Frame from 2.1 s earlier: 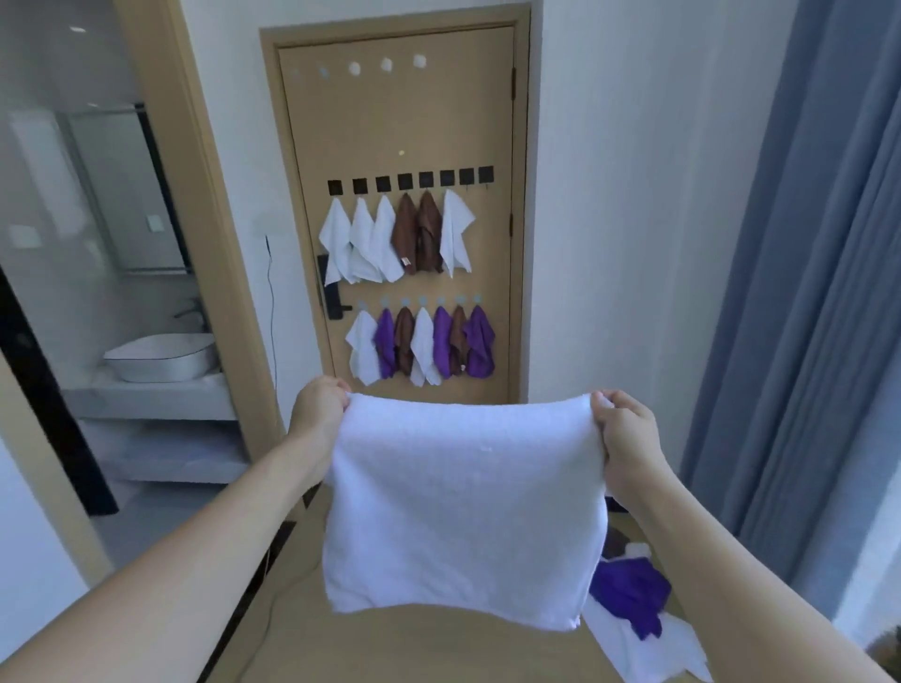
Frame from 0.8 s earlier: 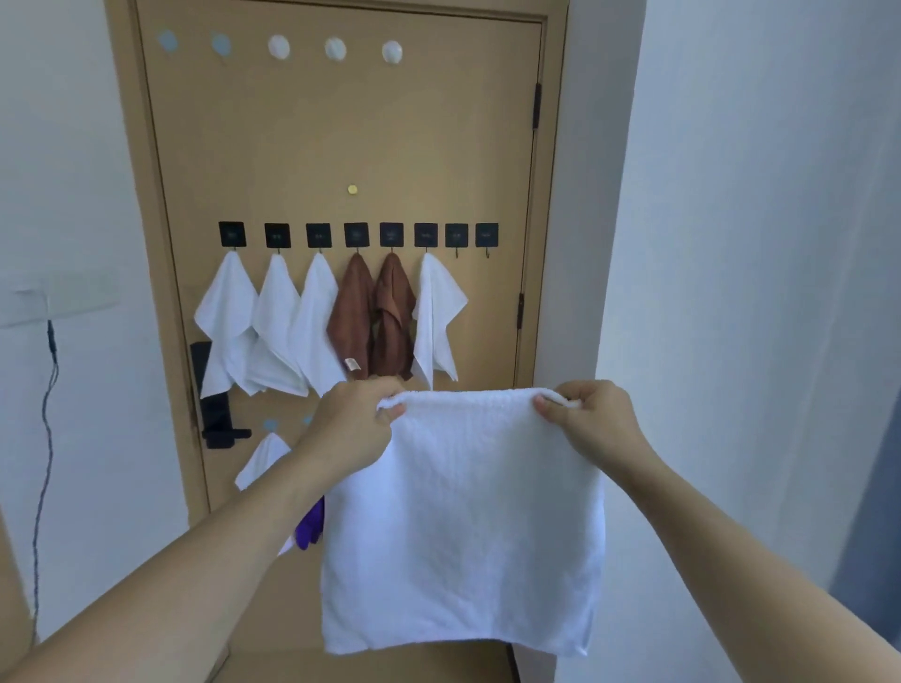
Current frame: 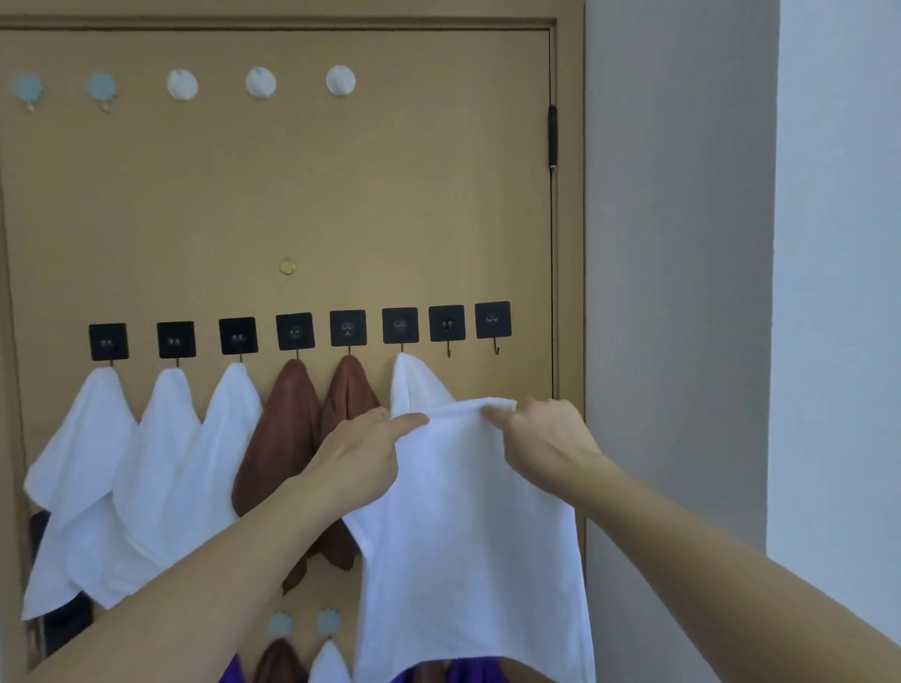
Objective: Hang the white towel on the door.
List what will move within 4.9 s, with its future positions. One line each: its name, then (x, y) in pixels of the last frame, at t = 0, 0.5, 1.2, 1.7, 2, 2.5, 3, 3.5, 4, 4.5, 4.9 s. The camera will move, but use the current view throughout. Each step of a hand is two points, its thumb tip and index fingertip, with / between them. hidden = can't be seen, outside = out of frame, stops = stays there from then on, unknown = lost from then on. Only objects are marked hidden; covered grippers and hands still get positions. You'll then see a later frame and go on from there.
white towel: (472, 542) (468, 440) (460, 463) (460, 457) (465, 456) hidden hidden hidden hidden hidden hidden
left hand: (378, 432)/(427, 401) (394, 350)/(421, 326) (436, 393)/(439, 395) (469, 543)/(470, 548) outside/(511, 673) outside outside outside outside outside outside
right hand: (531, 422)/(499, 411) (496, 328)/(469, 313) (467, 387)/(473, 398) (472, 514)/(469, 527) outside outside outside outside outside outside outside

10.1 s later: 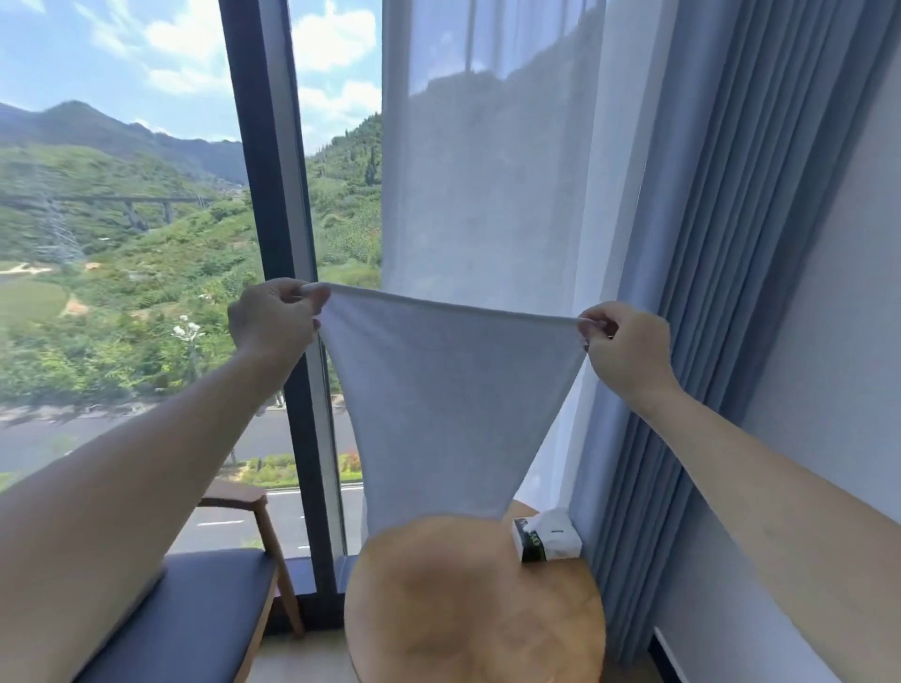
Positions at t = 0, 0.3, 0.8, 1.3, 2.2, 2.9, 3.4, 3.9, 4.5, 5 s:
white towel: (443, 404) (483, 573) outside (461, 625) (449, 627) (453, 646) outside outside hidden hidden
left hand: (327, 285)/(323, 294) (347, 532)/(345, 559) (387, 654)/(393, 680) (371, 574)/(363, 582) (401, 592)/(393, 576) outside outside outside unknown
right hand: (592, 325)/(578, 331) (621, 551)/(615, 560) (614, 663)/(610, 669) (517, 553)/(518, 556) (471, 581)/(490, 563) outside outside (449, 655)/(429, 643) unknown

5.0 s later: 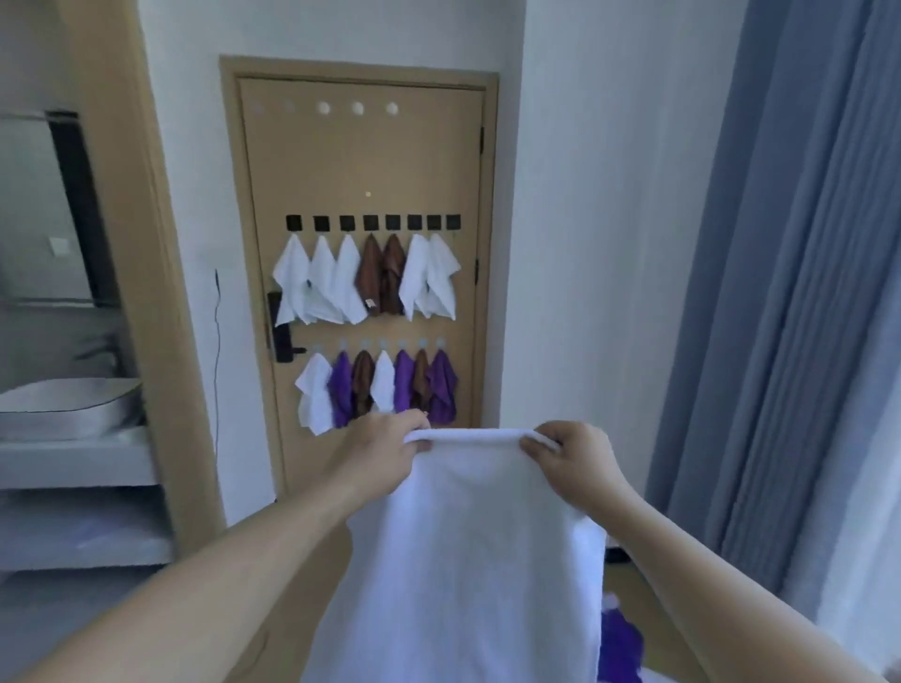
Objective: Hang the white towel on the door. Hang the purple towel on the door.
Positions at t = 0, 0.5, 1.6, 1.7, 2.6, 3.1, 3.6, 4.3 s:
white towel: (472, 563) (419, 361) (429, 293) (435, 289) (453, 265) stops
left hand: (422, 439)/(424, 447) (374, 316)/(383, 320) (408, 250)/(390, 256) (412, 248)/(399, 254) (440, 240)/(446, 241) (445, 254)/(447, 255) (440, 278)/(444, 271) (453, 293)/(456, 289)
right hand: (528, 439)/(547, 462) (478, 316)/(467, 320) (443, 245)/(458, 251) (446, 241)/(458, 246) (468, 234)/(465, 232) (459, 254)/(458, 260) (445, 275)/(453, 273) (457, 299)/(467, 293)

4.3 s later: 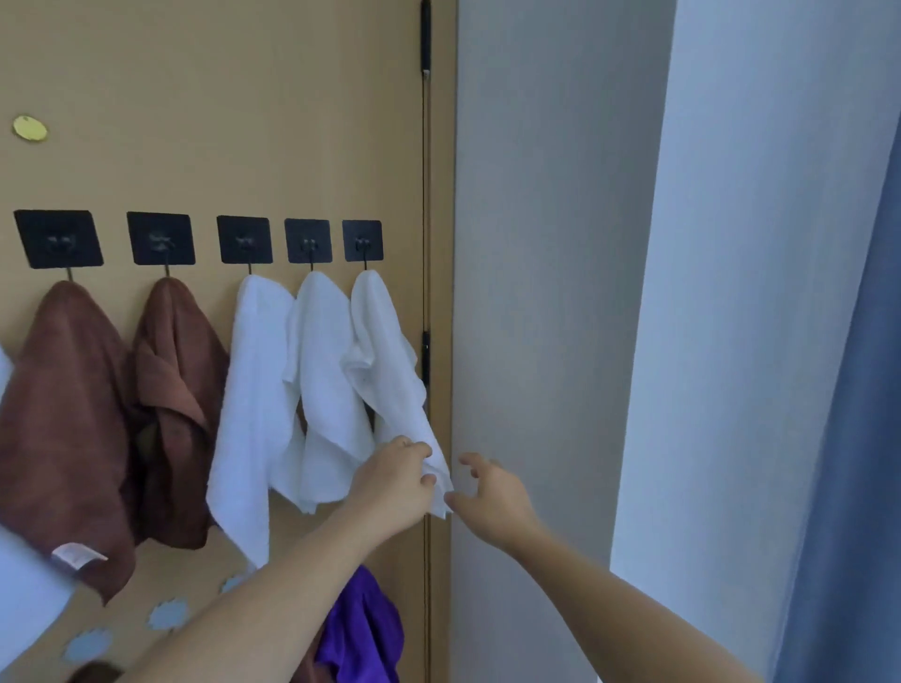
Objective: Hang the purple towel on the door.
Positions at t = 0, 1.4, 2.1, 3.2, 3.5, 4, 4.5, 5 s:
left hand: (429, 465)/(428, 443) outside outside outside outside unknown
right hand: (449, 490)/(464, 453) outside outside outside unknown

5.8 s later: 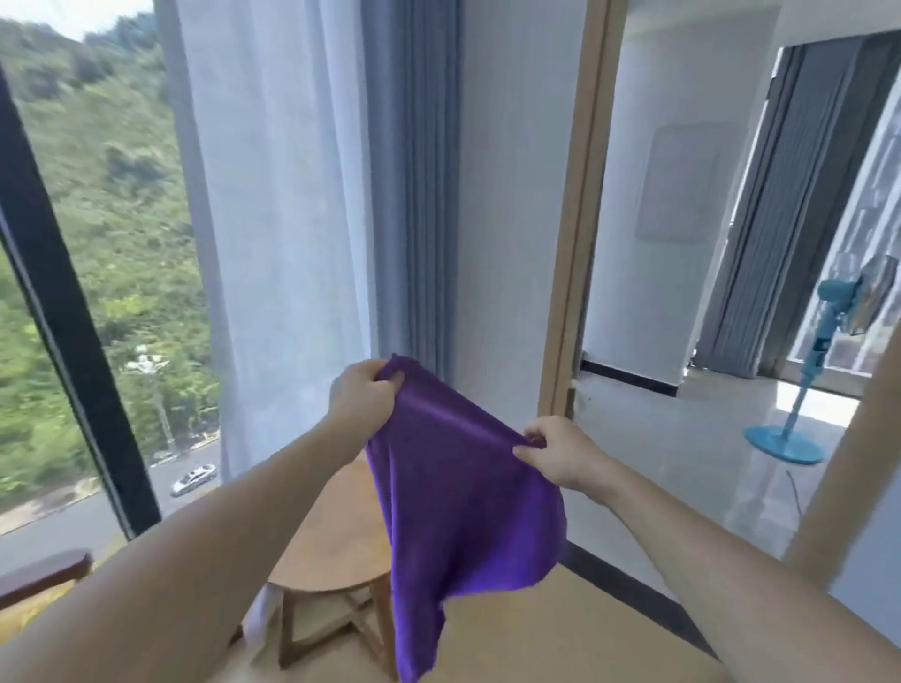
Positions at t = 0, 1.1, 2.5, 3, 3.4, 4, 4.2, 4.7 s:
purple towel: (458, 500) (319, 410) (385, 499) (355, 505) (352, 519) (354, 522) (360, 518) (409, 533)
left hand: (394, 374)/(402, 390) (210, 290)/(214, 298) (323, 504)/(329, 504) (271, 482)/(266, 485) (310, 566)/(306, 571) (338, 580)/(340, 594) (347, 577)/(345, 588) (388, 595)/(388, 594)
right hand: (512, 449)/(516, 461) (382, 279)/(378, 284) (433, 439)/(431, 441) (367, 418)/(366, 420) (405, 492)/(409, 491) (422, 510)/(428, 511) (429, 503)/(434, 502) (467, 494)/(470, 492)

